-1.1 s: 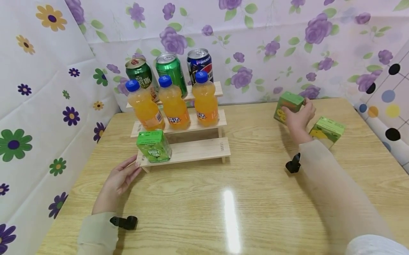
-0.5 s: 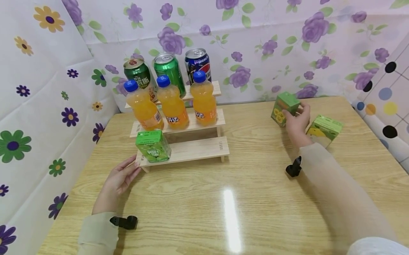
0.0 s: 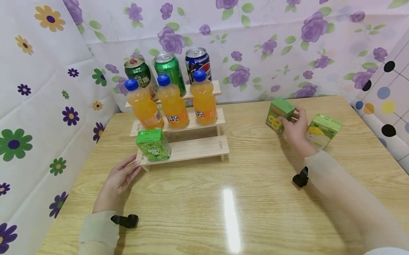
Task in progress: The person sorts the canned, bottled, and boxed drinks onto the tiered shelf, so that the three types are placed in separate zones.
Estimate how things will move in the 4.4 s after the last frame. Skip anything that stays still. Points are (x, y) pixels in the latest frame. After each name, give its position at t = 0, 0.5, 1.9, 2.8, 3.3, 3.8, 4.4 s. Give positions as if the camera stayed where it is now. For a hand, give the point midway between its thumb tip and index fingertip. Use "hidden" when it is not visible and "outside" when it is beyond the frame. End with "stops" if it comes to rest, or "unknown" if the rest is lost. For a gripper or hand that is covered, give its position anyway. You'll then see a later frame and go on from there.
green drink carton with yellow flowers: (280, 115) (277, 124) (231, 134) (186, 140) (181, 140) stops
right hand: (282, 110) (278, 120) (234, 128) (191, 131) (185, 131) (192, 133) (229, 130)

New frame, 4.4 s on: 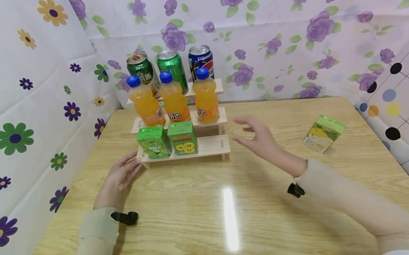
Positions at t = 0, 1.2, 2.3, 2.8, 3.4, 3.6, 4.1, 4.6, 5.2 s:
yellow and light green juice carton: (323, 133) (323, 133) (323, 135) (312, 136) (279, 131) (266, 128) (234, 130) (217, 133) (211, 134)
right hand: (231, 130) (324, 117) (328, 131) (317, 129) (284, 123) (271, 120) (238, 122) (220, 125) (215, 125)

